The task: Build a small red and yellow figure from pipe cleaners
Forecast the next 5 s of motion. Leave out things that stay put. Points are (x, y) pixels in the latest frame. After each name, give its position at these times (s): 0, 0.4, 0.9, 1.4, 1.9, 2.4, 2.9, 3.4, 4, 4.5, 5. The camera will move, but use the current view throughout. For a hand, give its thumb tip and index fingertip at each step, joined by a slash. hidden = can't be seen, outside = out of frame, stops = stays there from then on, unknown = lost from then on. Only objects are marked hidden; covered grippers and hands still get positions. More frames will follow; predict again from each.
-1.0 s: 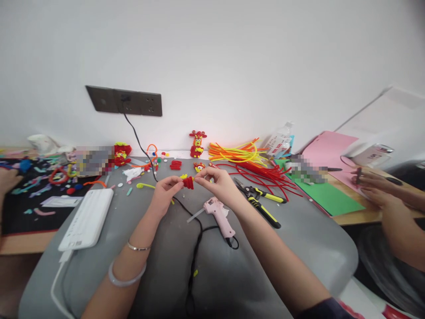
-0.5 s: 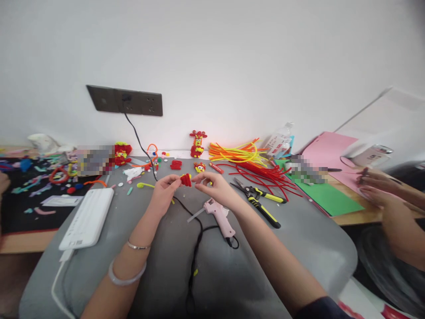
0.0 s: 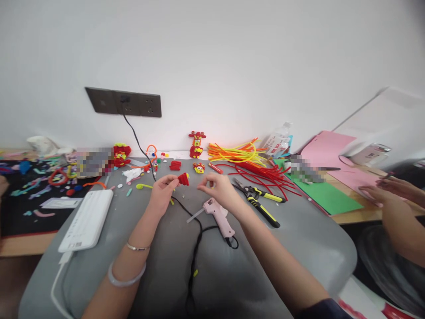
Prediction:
red pipe cleaner cone with yellow trim: (183, 179) (183, 177) (194, 185) stops
flat red pipe cleaner body piece: (175, 166) (175, 166) (175, 166) (175, 166) (175, 166) (171, 163) (179, 171) (184, 187) (189, 192) stops
pink hot glue gun: (218, 215) (218, 215) (218, 215) (218, 215) (218, 215) (218, 215) (218, 215) (231, 208) (224, 202) stops
left hand: (180, 179)/(178, 179) (179, 178)/(178, 179) (192, 186)/(189, 187) (187, 184)/(186, 187) (176, 170)/(181, 162) (176, 170)/(174, 168) (182, 161)/(184, 170) (184, 183)/(187, 180) (187, 191)/(187, 186) stops
right hand: (198, 186)/(202, 189) (254, 194)/(255, 202) (256, 206)/(256, 219) (252, 207)/(256, 221) (252, 208)/(255, 221) (252, 208)/(256, 222) (225, 213)/(232, 213) (227, 214)/(229, 210) (220, 207)/(210, 214) (215, 204)/(208, 213) (217, 206)/(212, 217)

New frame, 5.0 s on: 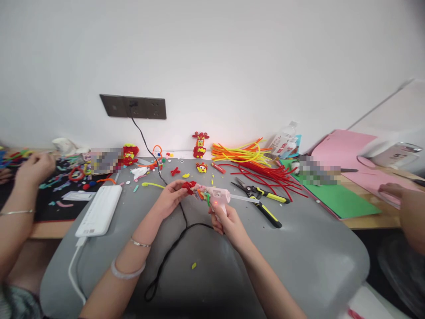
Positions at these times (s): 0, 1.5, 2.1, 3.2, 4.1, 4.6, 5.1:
flat red pipe cleaner body piece: (189, 187) (190, 188) (183, 184) (167, 182) (173, 186) stops
pink hot glue gun: (218, 198) (221, 197) (232, 198) (209, 207) stops
short red pipe cleaner piece: (175, 171) (175, 171) (175, 171) (174, 171) (179, 179) (177, 186) (177, 186)
left hand: (188, 189)/(187, 183) (188, 189)/(187, 183) (182, 184)/(178, 179) (165, 184)/(163, 182) (172, 187)/(169, 182) stops
right hand: (213, 202)/(211, 213) (215, 201)/(215, 213) (233, 210)/(228, 204) (175, 174)/(171, 174) (180, 183)/(184, 182) (179, 184)/(179, 185) (181, 185)/(179, 187)

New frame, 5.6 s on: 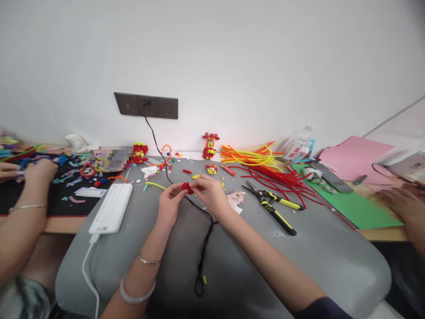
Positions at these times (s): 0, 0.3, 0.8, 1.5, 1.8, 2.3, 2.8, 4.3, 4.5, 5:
pink hot glue gun: (233, 210) (233, 210) (233, 210) (233, 210) (233, 210) (233, 210) (233, 210) (263, 205) (273, 209) (229, 199)
right hand: (192, 187)/(190, 191) (192, 187)/(190, 192) (197, 181)/(199, 179) (196, 190)/(197, 186) (196, 193)/(198, 188) (205, 171)/(206, 166) (188, 172)/(186, 172) (255, 212)/(254, 209) (263, 212)/(257, 222) (224, 202)/(216, 213)

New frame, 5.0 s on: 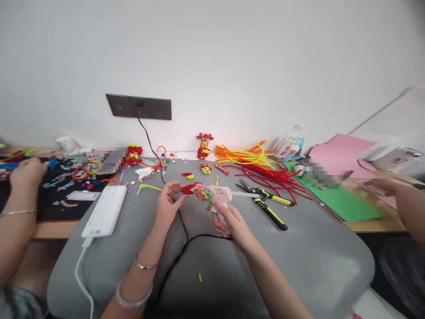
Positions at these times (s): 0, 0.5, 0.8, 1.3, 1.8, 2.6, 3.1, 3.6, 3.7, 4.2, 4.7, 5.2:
flat red pipe cleaner body piece: (189, 189) (188, 189) (187, 188) (187, 188) (188, 189) (125, 263) (117, 275) (122, 266) (126, 259) (189, 202) (216, 149) (213, 152)
pink hot glue gun: (220, 198) (216, 197) (218, 197) (222, 197) (224, 190) (129, 173) (134, 174) (134, 178) stops
short red pipe cleaner piece: (187, 175) (187, 175) (187, 175) (187, 175) (187, 175) (187, 175) (187, 175) (187, 175) (187, 175) (201, 155) (260, 151) (222, 146)
left hand: (187, 195)/(180, 185) (187, 195)/(180, 185) (186, 194)/(178, 188) (184, 194)/(175, 194) (185, 194)/(175, 193) (116, 274)/(102, 281) (107, 288)/(91, 295) (114, 274)/(99, 282) (119, 268)/(104, 275) (184, 207)/(183, 208) (215, 153)/(208, 160) (210, 155)/(201, 156)
right hand: (217, 201)/(209, 212) (212, 202)/(208, 213) (215, 201)/(210, 212) (218, 201)/(214, 211) (223, 193)/(218, 201) (132, 185)/(138, 169) (129, 182)/(137, 172) (168, 167)/(169, 169) (184, 166)/(183, 168) (201, 159)/(199, 158) (255, 153)/(253, 151) (225, 147)/(223, 146)

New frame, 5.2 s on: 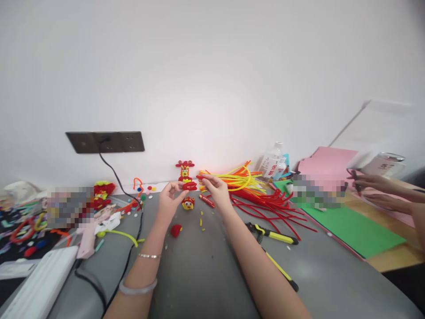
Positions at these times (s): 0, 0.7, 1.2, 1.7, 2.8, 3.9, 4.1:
short red pipe cleaner piece: (201, 177) (197, 186) (199, 184) (196, 189) (193, 188) hidden hidden
left hand: (187, 190)/(177, 192) (187, 193)/(179, 188) (186, 193)/(180, 188) (188, 193)/(182, 188) (189, 194)/(185, 186) (190, 193)/(188, 185) (191, 194)/(188, 185)
right hand: (203, 179)/(202, 176) (198, 186)/(198, 187) (202, 184)/(202, 184) (198, 188)/(198, 188) (194, 189)/(192, 183) (194, 192)/(193, 182) (194, 192)/(194, 183)

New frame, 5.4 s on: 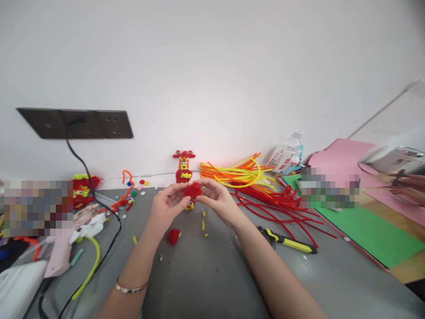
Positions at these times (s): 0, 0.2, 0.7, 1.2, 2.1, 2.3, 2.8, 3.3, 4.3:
flat red pipe cleaner body piece: (193, 191) (194, 191) (194, 191) (193, 191) (164, 176) (160, 174) (185, 190) (190, 194) (186, 194)
left hand: (191, 197)/(189, 186) (192, 198)/(189, 188) (192, 198)/(189, 189) (192, 199)/(188, 190) (160, 179)/(155, 174) (159, 180)/(158, 176) (183, 195)/(181, 186) (189, 199)/(183, 175) (189, 198)/(188, 186)
right hand: (196, 197)/(195, 184) (196, 197)/(195, 185) (195, 195)/(195, 186) (195, 194)/(195, 186) (239, 171)/(224, 165) (261, 170)/(240, 164) (193, 199)/(191, 184) (193, 200)/(190, 192) (195, 198)/(192, 189)

